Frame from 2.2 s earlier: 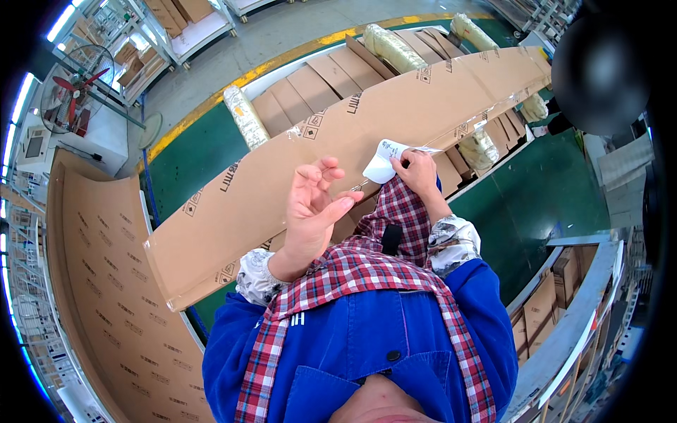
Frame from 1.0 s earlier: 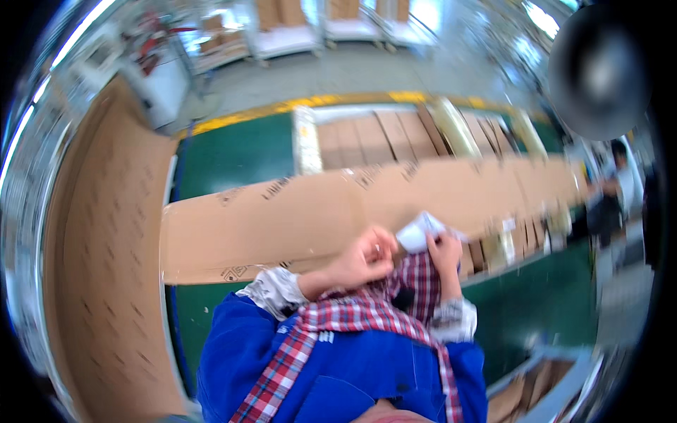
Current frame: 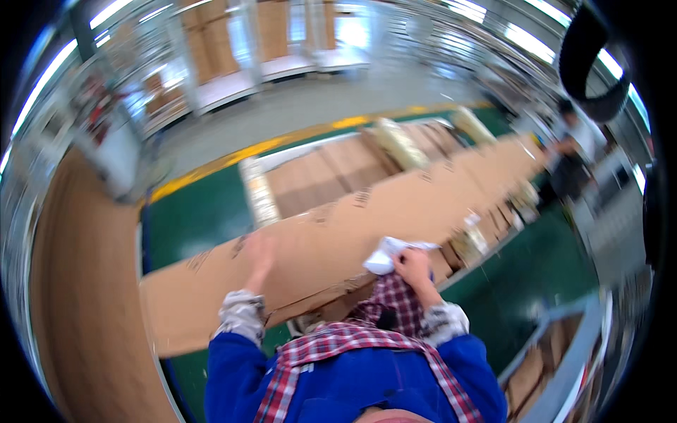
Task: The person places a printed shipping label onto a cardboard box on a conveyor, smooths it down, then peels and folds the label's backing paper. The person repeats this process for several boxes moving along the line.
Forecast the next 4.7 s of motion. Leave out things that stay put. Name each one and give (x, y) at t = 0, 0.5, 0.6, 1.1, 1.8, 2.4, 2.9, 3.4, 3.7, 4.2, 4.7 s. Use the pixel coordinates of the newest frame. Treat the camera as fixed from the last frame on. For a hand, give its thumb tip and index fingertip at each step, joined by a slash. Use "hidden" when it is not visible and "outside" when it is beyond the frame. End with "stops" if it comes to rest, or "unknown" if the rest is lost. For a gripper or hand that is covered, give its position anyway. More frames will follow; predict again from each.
white printed label sheet: (389, 254) (378, 242) (361, 229) (315, 216) (310, 231) (306, 249) (309, 252) stops
left hand: (267, 241)/(258, 235) (275, 230)/(263, 228) (274, 230)/(261, 229) (269, 232)/(257, 235) stops
right hand: (393, 258)/(401, 260) (379, 235)/(384, 243) (360, 229)/(368, 232) (314, 225)/(321, 225) (325, 243)/(325, 241) (326, 250)/(323, 247) (319, 250)/(323, 247) stops

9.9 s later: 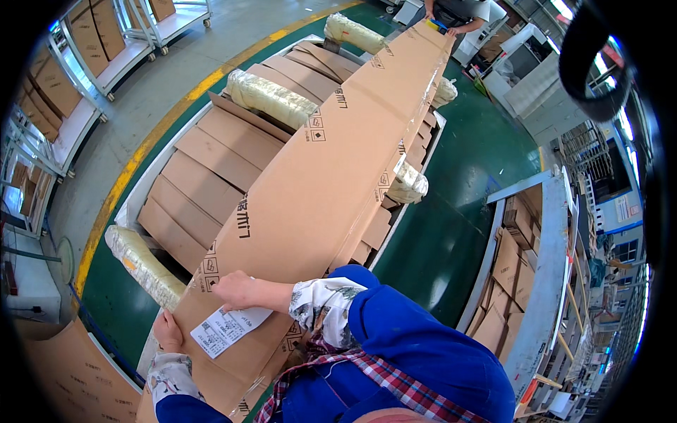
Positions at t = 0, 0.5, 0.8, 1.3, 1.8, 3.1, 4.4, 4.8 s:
white printed label sheet: (230, 325) (232, 325) (231, 326) (234, 323) (233, 323) (234, 318) (231, 301) (216, 292)
right hand: (227, 313)/(225, 296) (230, 312)/(226, 297) (227, 312)/(225, 296) (229, 308)/(230, 298) (226, 308)/(227, 298) (223, 309)/(228, 294) (225, 283)/(225, 281) (218, 274)/(222, 272)

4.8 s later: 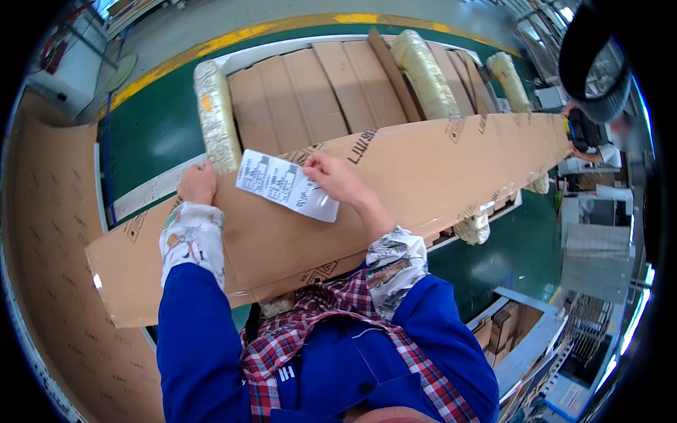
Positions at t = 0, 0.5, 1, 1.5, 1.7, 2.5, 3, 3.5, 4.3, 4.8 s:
white printed label sheet: (288, 185) (294, 207) (288, 201) (293, 204) (290, 207) (288, 211) (287, 210) (286, 211) (287, 208) (286, 214)
right hand: (306, 172)/(308, 172) (302, 194)/(304, 189) (299, 184)/(299, 182) (298, 187)/(295, 184) (299, 188)/(296, 187) (295, 189)/(294, 187) (296, 189)/(294, 186) (297, 188)/(296, 187) (296, 189)/(294, 186) (291, 197)/(288, 192)

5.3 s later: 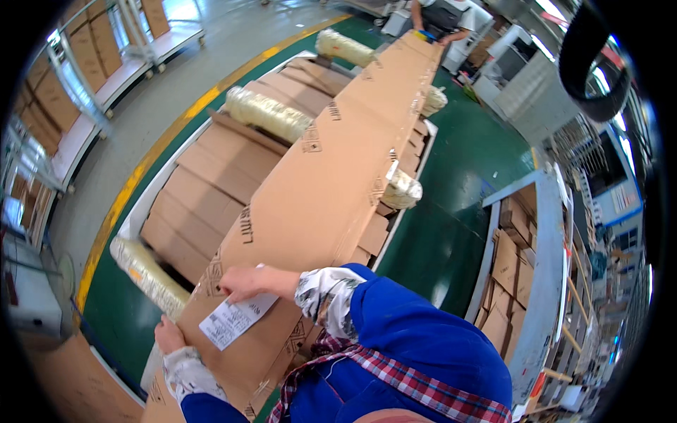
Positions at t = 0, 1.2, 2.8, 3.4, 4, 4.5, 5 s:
white printed label sheet: (238, 314) (238, 297) (234, 288) (234, 286) (229, 289) (236, 285) (228, 282)
right hand: (236, 301)/(233, 297) (233, 282)/(225, 272) (248, 291)/(229, 273) (247, 289)/(231, 273) (251, 304)/(220, 270) (253, 304)/(229, 274) (250, 299)/(226, 271)

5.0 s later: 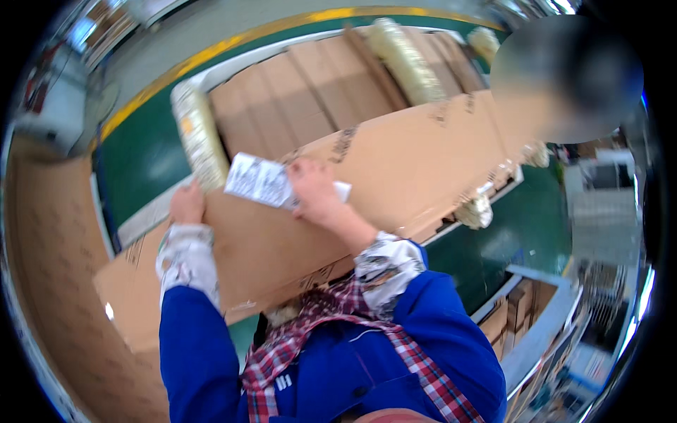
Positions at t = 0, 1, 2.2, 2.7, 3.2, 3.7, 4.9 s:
white printed label sheet: (286, 185) (285, 188) (285, 193) (281, 195) (287, 199) (290, 200) (298, 203)
right hand: (296, 213)/(291, 172) (302, 175)/(307, 163) (304, 178)/(304, 173) (301, 179)/(300, 174) (299, 182)/(294, 180) (294, 180)/(293, 182) (294, 187)/(296, 182)

